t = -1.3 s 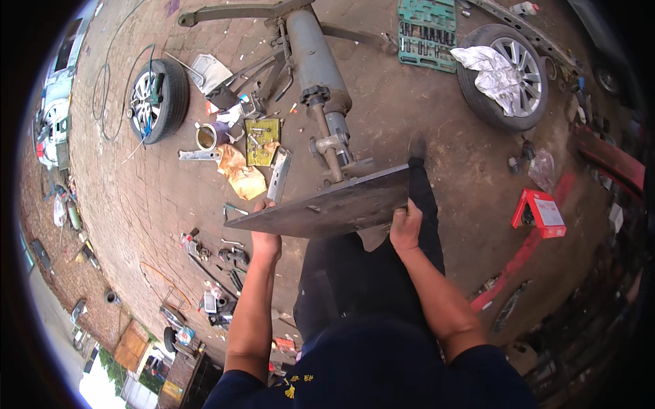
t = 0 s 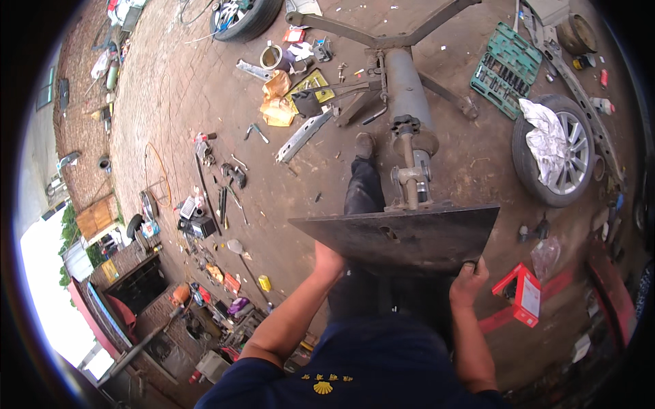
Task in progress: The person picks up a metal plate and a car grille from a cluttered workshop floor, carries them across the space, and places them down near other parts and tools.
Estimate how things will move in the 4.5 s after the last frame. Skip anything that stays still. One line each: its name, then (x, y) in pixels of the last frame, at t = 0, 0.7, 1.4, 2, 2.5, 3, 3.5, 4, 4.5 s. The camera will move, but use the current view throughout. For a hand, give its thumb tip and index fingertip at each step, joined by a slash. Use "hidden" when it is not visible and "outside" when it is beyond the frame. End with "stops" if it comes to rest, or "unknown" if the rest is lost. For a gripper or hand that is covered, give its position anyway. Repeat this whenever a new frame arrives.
grey transmission jack with black metal top plate: (404, 235) (436, 285) (444, 305) (459, 300) (459, 288) (460, 312) (425, 325) (382, 328) (353, 322)
left hand: (339, 227)/(342, 218) (381, 279)/(385, 287) (390, 309)/(390, 307) (418, 311)/(420, 312) (419, 304)/(419, 303) (408, 313)/(410, 309) (384, 317)/(383, 315) (349, 312)/(347, 310) (329, 306)/(328, 304)
right hand: (467, 258)/(465, 255) (491, 285)/(490, 275) (480, 311)/(482, 307) (487, 300)/(493, 292) (487, 291)/(487, 281) (485, 324)/(479, 314) (444, 338)/(437, 330) (392, 344)/(386, 335) (357, 336)/(359, 324)

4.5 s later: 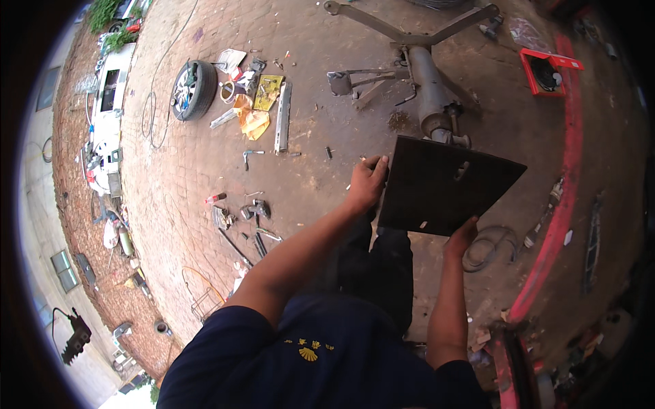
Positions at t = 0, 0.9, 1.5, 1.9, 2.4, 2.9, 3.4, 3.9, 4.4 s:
grey transmission jack with black metal top plate: (445, 186) (398, 171) (407, 141) (414, 166) (419, 212) (401, 211) (367, 211) (340, 210) (318, 209)
left hand: (386, 159)/(390, 171) (359, 140)/(364, 141) (368, 101)/(374, 99) (378, 122)/(387, 111) (379, 170)/(379, 157) (363, 170)/(363, 161) (330, 163)/(334, 159) (313, 159)/(316, 156) (301, 154)/(303, 151)
right hand: (473, 217)/(466, 212) (420, 215)/(423, 208) (418, 195)/(423, 196) (425, 208)/(424, 210) (428, 251)/(432, 253) (411, 256)/(417, 258) (369, 260)/(378, 262) (335, 256)/(345, 258) (317, 246)/(323, 249)

